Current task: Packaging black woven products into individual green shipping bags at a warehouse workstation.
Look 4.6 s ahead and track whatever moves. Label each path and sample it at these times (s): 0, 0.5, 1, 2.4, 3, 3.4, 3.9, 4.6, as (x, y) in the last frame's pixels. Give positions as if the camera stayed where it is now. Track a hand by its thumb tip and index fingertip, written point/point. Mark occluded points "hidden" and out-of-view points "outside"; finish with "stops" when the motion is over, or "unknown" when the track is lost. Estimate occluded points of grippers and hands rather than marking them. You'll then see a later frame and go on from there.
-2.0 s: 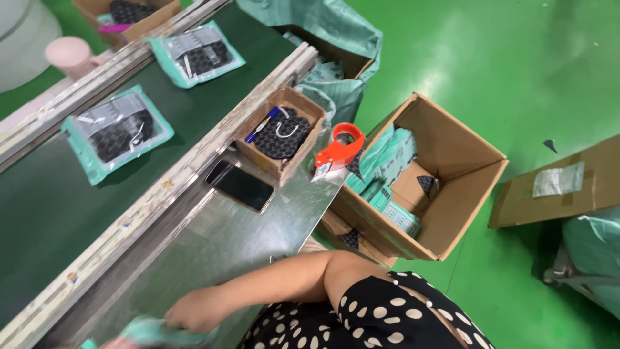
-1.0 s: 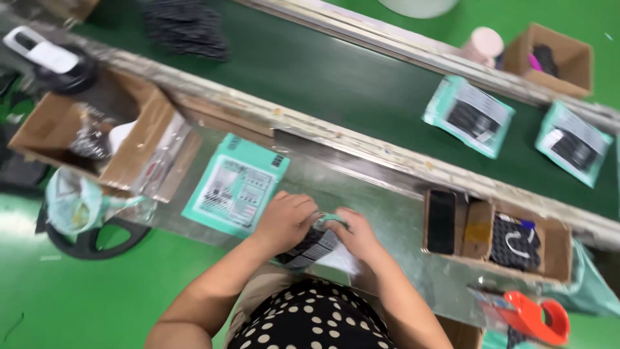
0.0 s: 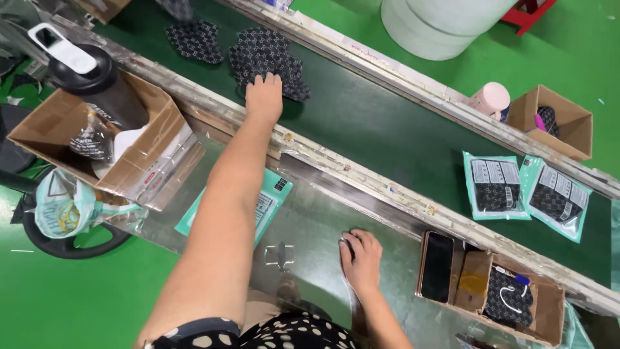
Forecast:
green shipping bag: hidden hidden hidden (299, 214) (306, 269) (315, 289) (321, 289) (319, 274)
stack of black patterned masks: (266, 63) (397, 229) (391, 255) (384, 247) (356, 270) (327, 297) (330, 292) (319, 275)
left hand: (276, 93)/(276, 79) (335, 235)/(337, 217) (337, 271)/(341, 212) (308, 251)/(310, 246) (321, 237)/(321, 237) (335, 251)/(337, 252) (333, 264)/(331, 257) (320, 246)/(316, 235)
right hand: (341, 245)/(345, 236) (367, 239)/(376, 224) (355, 266)/(390, 238) (351, 250)/(354, 241) (325, 276)/(326, 264) (317, 288)/(317, 284) (336, 267)/(336, 260) (351, 269)/(356, 269)

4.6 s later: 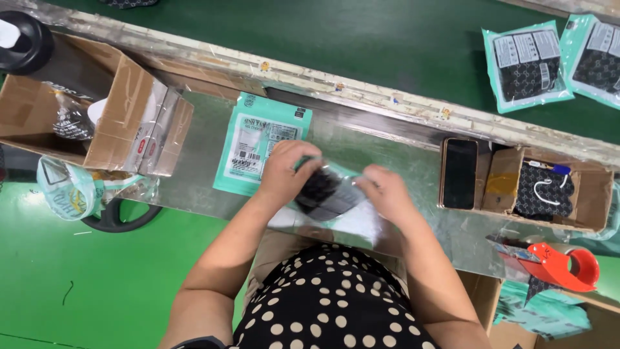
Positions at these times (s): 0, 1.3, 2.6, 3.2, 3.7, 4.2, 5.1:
green shipping bag: (327, 192) outside stops
stack of black patterned masks: (324, 191) outside stops
stack of black patterned masks: hidden outside outside (355, 168) (356, 178) (364, 158) (359, 176)
left hand: (321, 164)/(314, 153) (360, 177)/(352, 161) (251, 20)/(252, 5) (334, 187)/(328, 135) (337, 199)/(339, 142) (333, 187)/(335, 140) (262, 122)/(251, 114)
right hand: (361, 181)/(366, 180) (339, 172)/(341, 172) (341, 162)/(343, 160) (355, 191)/(388, 153) (342, 200)/(391, 156) (357, 185)/(389, 149) (352, 193)/(353, 175)

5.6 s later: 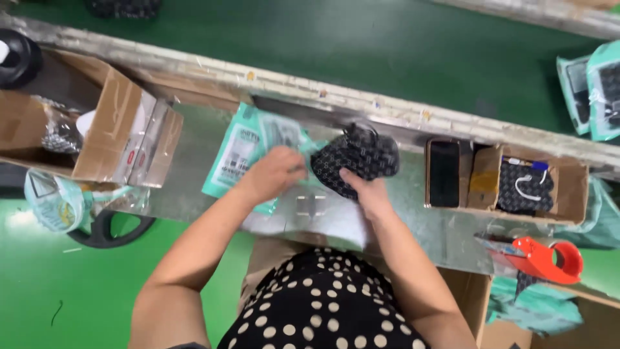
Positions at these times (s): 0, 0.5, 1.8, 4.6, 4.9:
green shipping bag: (281, 142) (302, 184) (318, 202) (479, 32) (479, 32)
stack of black patterned masks: (356, 160) (335, 181) (315, 207) (496, 48) (496, 48)
left hand: (297, 178)/(303, 173) (313, 160)/(311, 157) (325, 182)/(322, 180) (299, 161)/(297, 150) (243, 47)/(219, 12)
right hand: (339, 175)/(341, 165) (323, 199)/(323, 185) (332, 186)/(333, 180) (427, 232)/(432, 202) (337, 203)/(339, 185)

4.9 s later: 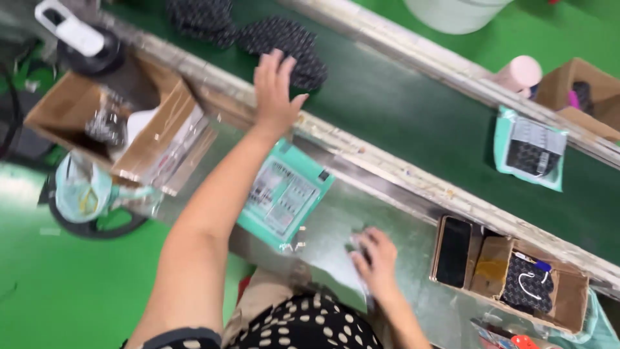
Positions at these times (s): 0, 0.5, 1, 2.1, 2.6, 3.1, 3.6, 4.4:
green shipping bag: hidden hidden hidden (296, 205) (317, 220) (317, 253) (327, 257) (449, 204)
stack of black patterned masks: (284, 50) (308, 71) (354, 238) (362, 249) (366, 239) (327, 252) (325, 259) (454, 200)
left hand: (307, 97)/(299, 66) (311, 98)/(325, 84) (334, 257)/(342, 199) (312, 209)/(312, 198) (337, 238)/(340, 222) (342, 230)/(341, 231) (345, 240)/(342, 233) (333, 224)/(330, 203)
right hand: (352, 254)/(360, 237) (352, 241)/(369, 221) (349, 258)/(373, 224) (357, 257)/(349, 249) (340, 249)/(341, 241) (330, 264)/(327, 256) (349, 252)/(357, 238) (448, 235)/(437, 228)

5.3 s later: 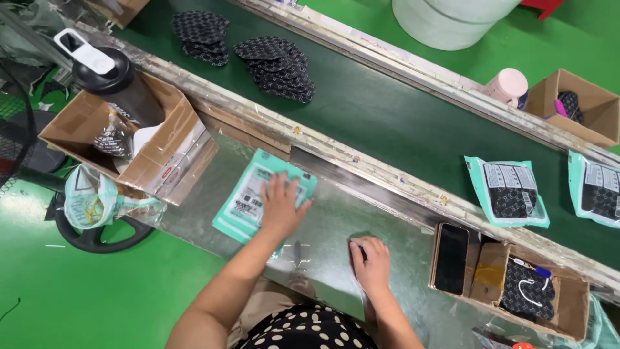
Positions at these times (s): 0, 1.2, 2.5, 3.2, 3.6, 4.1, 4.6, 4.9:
green shipping bag: hidden hidden (276, 196) (321, 221) (312, 245) (322, 253) (323, 255) (326, 247)
stack of black patterned masks: (276, 68) (379, 231) (359, 247) (372, 234) (329, 239) (326, 254) (327, 255) (324, 246)
pile of empty green bags: (263, 201) (285, 196) stops
left hand: (310, 202)/(297, 178) (332, 254)/(347, 234) (291, 175)/(285, 169) (336, 225)/(337, 208) (337, 216)/(332, 217) (344, 235)/(340, 228) (342, 233)/(343, 227) (339, 221)/(336, 219)
right hand: (353, 246)/(354, 243) (361, 245)/(366, 225) (358, 251)/(366, 244) (337, 252)/(341, 239) (334, 256)/(330, 242) (347, 244)/(350, 240) (346, 241)/(347, 239) (349, 244)/(354, 244)

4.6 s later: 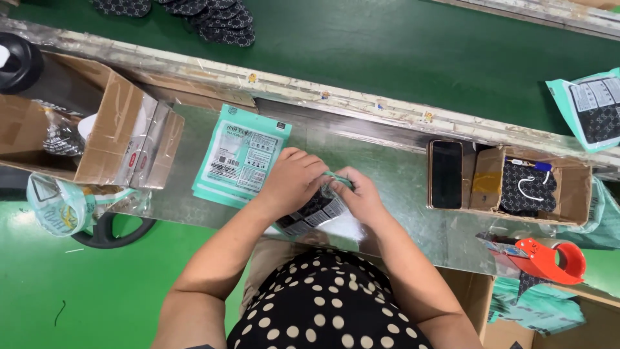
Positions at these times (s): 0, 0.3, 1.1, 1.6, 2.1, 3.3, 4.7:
green shipping bag: (310, 206) (311, 196) (306, 196) (494, 44) stops
green shipping bag: hidden hidden hidden hidden hidden (245, 161) (320, 208)
stack of black patterned masks: (308, 207) (305, 198) (302, 204) (494, 53) stops
stack of black patterned masks: (218, 19) (218, 19) (218, 19) (218, 19) (260, 23) (344, 178) (326, 202)
left hand: (324, 179)/(324, 173) (317, 168)/(314, 166) (315, 174)/(311, 170) (244, 18)/outside (279, 80)/(283, 73) (263, 132)/(254, 122) (332, 172)/(332, 174)
right hand: (333, 185)/(334, 182) (338, 187)/(343, 186) (340, 190)/(345, 190) (355, 172)/(359, 161) (349, 169)/(364, 148) (345, 198)/(349, 181) (321, 205)/(318, 195)

